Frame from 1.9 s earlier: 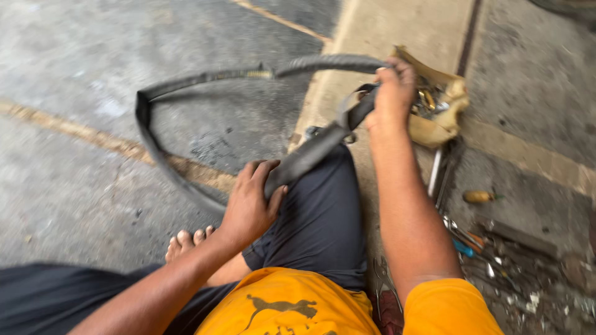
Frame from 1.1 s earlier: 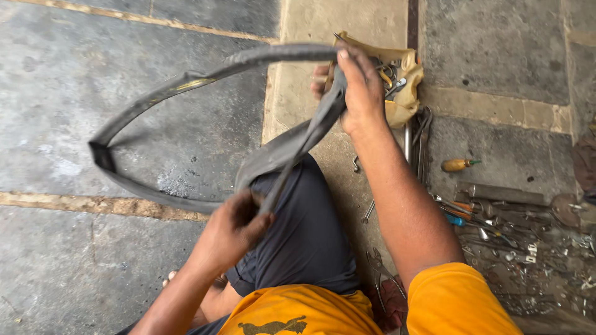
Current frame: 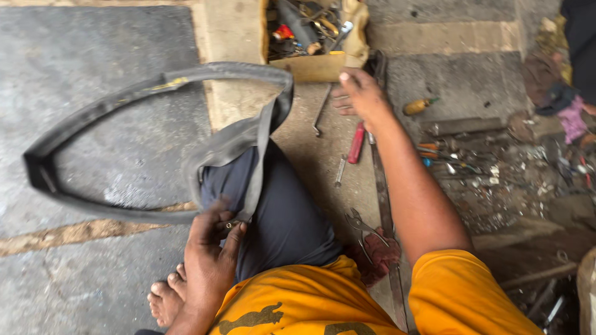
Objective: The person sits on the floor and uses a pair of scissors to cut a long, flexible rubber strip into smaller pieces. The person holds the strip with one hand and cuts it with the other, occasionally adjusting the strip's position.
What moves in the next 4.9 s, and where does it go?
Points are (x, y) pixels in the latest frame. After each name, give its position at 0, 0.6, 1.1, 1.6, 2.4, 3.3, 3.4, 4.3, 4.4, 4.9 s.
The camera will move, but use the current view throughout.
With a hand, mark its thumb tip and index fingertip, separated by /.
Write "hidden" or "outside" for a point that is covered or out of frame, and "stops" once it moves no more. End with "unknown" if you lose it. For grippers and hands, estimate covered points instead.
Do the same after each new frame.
long grey rubber inner tube: (168, 84) (163, 76) (158, 85) (151, 85) (159, 88) (153, 93) (154, 93) (155, 99) (158, 102) (153, 99)
large brass-handled scissors: (312, 19) (312, 19) (301, 21) (344, 5) (313, 161) (343, 184) (330, 208) (265, 229) (273, 228) (276, 223)
rubber piece with brass valve: (233, 223) (241, 230) (252, 236) (252, 228) (249, 219) (247, 214) (246, 216) (239, 223) (241, 225) (237, 221)
left hand: (242, 226)/(227, 202) (249, 236)/(236, 215) (251, 239)/(242, 223) (251, 232)/(252, 219) (256, 228)/(250, 213) (250, 225)/(244, 207) (249, 226)/(243, 207) (245, 232)/(237, 215) (245, 233)/(239, 216) (239, 232)/(235, 210)
right hand: (343, 76)/(342, 72) (345, 107)/(347, 110) (307, 27)/(315, 8) outside (333, 171)/(335, 154) (355, 211)/(356, 194) (352, 241)/(352, 218) (293, 266)/(298, 221) (298, 266)/(304, 220) (294, 242)/(303, 220)

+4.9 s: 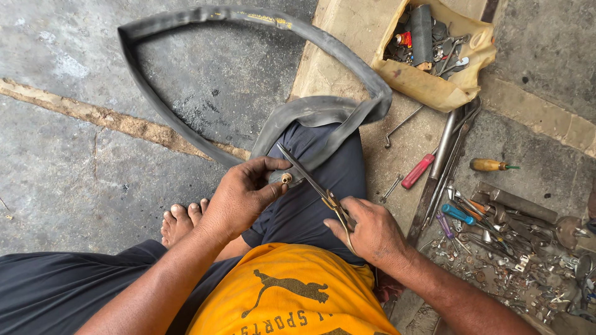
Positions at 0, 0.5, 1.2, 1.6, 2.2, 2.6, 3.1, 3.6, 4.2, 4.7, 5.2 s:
long grey rubber inner tube: (265, 19) (272, 12) (272, 12) (272, 12) (272, 15) (245, 46) (231, 43) (224, 41) (218, 51) (232, 35) (259, 61)
large brass-handled scissors: (327, 198) (391, 199) (390, 212) stops
rubber piece with brass valve: (286, 178) (273, 158) (337, 180) (461, 57) hidden hidden hidden hidden hidden hidden hidden
left hand: (285, 189)/(288, 168) (268, 170)/(265, 145) (324, 190)/(321, 179) (304, 142)/(286, 108) (272, 199)/(271, 174) (252, 214)/(246, 182) (167, 161)/(164, 161) (192, 176)/(164, 158) (235, 122)/(234, 115) (227, 142)/(227, 134) (270, 141)/(259, 134)
right hand: (325, 223)/(341, 207) (380, 216)/(400, 217) (335, 185)/(338, 170) (448, 75)/(466, 63) (359, 48)/(347, 39) outside (344, 26)/(348, 8) (277, 62)/(277, 44) (247, 92)/(244, 81) (254, 80)/(252, 103) (294, 92)/(291, 81)

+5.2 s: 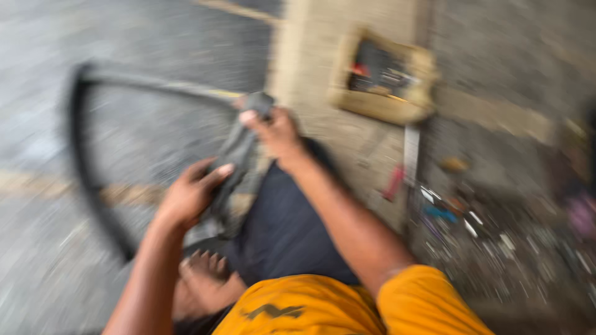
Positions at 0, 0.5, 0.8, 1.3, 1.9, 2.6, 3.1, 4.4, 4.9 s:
long grey rubber inner tube: (205, 91) (241, 77) (243, 71) (239, 75) (234, 79) (232, 85) (233, 89) (216, 89) (213, 96)
large brass-handled scissors: (356, 212) (356, 212) (356, 212) (356, 212) (291, 211) (281, 209) (278, 206) (274, 160) (269, 222)
left hand: (228, 166)/(218, 160) (245, 175)/(247, 176) (249, 173)/(246, 166) (259, 176)/(264, 169) (258, 186)/(265, 185) (258, 186)/(265, 191) (262, 190)/(269, 198) (272, 183)/(274, 181) (268, 182)/(268, 184)
right hand: (242, 116)/(239, 105) (369, 150)/(367, 152) (341, 221)/(346, 200) (351, 231)/(361, 219) (308, 252)/(314, 226) (309, 233)/(318, 224) (308, 230)/(318, 223) (305, 175)/(308, 157) (310, 249)/(313, 224)

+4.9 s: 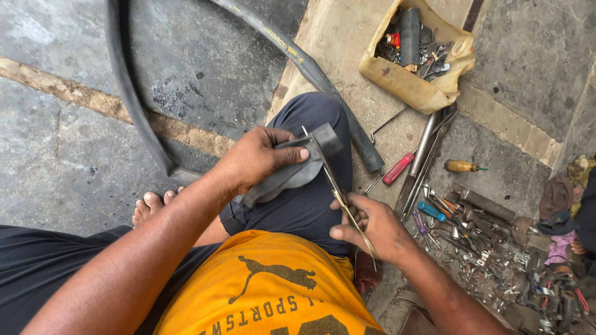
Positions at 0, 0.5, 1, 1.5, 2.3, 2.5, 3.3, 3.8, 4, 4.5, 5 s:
large brass-handled scissors: (338, 194) (331, 193) (333, 190) (332, 196) (331, 195) (330, 197) (357, 154) (394, 126) (346, 156) (382, 207) (378, 222)
small curled rubber offcut: (327, 140) (328, 149) (335, 148) (330, 148) (323, 150) (321, 151) (216, 89) stops
short narrow rubber strip: hidden hidden hidden hidden hidden hidden hidden (284, 183) (286, 189) (256, 187) (256, 187)
left hand: (308, 154)/(304, 157) (304, 165)/(302, 161) (305, 162)/(306, 158) (305, 161)/(305, 162) (306, 159)/(307, 160) (305, 163)/(305, 163) (314, 157)/(301, 162) (301, 135)/(295, 151) (304, 140)/(292, 154) (180, 140)/(148, 135) (168, 164)/(169, 173)
right hand: (330, 233)/(334, 210) (319, 231)/(330, 207) (319, 225)/(331, 208) (324, 223)/(332, 217) (326, 219)/(335, 214) (322, 223)/(332, 216) (332, 177)/(350, 150) (359, 150)/(371, 133) (337, 175)/(353, 156) (372, 223)/(392, 215) (372, 153)/(383, 142)

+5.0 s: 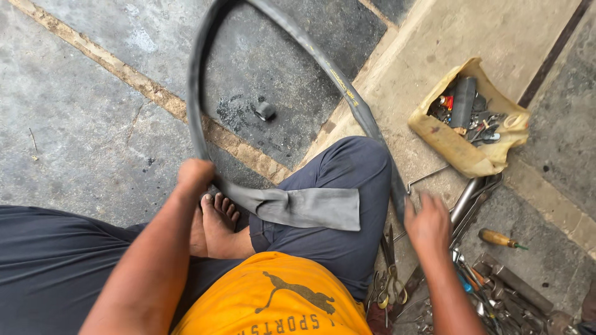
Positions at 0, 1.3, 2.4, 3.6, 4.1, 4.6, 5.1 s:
long grey rubber inner tube: (340, 86) (279, 93) (238, 129) (214, 86) (203, 99) (195, 93) (189, 82)
large brass-handled scissors: (390, 270) (390, 270) (390, 270) (400, 266) (439, 255) (256, 143) (239, 150)
short narrow rubber strip: (270, 209) (258, 194) (280, 170) stops
left hand: (209, 167)/(208, 175) (246, 201)/(238, 178) (214, 192)/(229, 193) (243, 171)/(242, 167) (237, 174)/(238, 166) (239, 175)/(238, 168) (206, 121)/(227, 137)
right hand: (406, 198)/(420, 190) (324, 158)/(321, 157) (419, 216)/(419, 209) (397, 283)/(406, 268) (421, 266)/(431, 251) (247, 176)/(262, 159) (234, 183)/(243, 165)

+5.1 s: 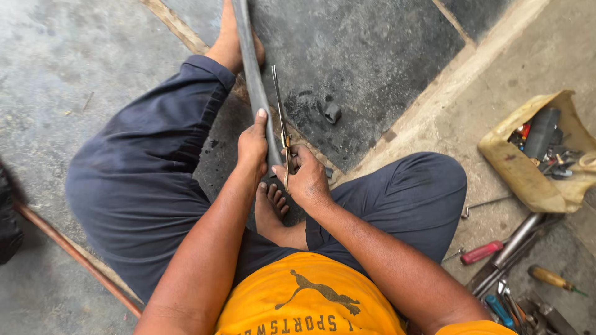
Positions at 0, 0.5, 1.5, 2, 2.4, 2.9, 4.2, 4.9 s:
long grey rubber inner tube: (251, 70) (252, 70) (254, 64) (253, 67) (256, 66) (260, 63) (256, 50) (259, 44)
large brass-handled scissors: (285, 140) (318, 208) (295, 174) (297, 188) (291, 167) (293, 154) (283, 163) (290, 157)
left hand: (259, 108)/(274, 126) (260, 101)/(274, 121) (263, 107)/(280, 119) (262, 108)/(278, 122) (265, 112)/(283, 124) (270, 118)/(287, 131) (244, 67)/(263, 91) (259, 85)/(279, 94)
right hand: (275, 169)/(286, 154) (318, 238)/(309, 221) (307, 187)/(286, 196) (290, 205)/(290, 212) (290, 174)/(283, 186) (287, 170)/(289, 184) (276, 174)/(277, 180) (284, 169)/(278, 179)

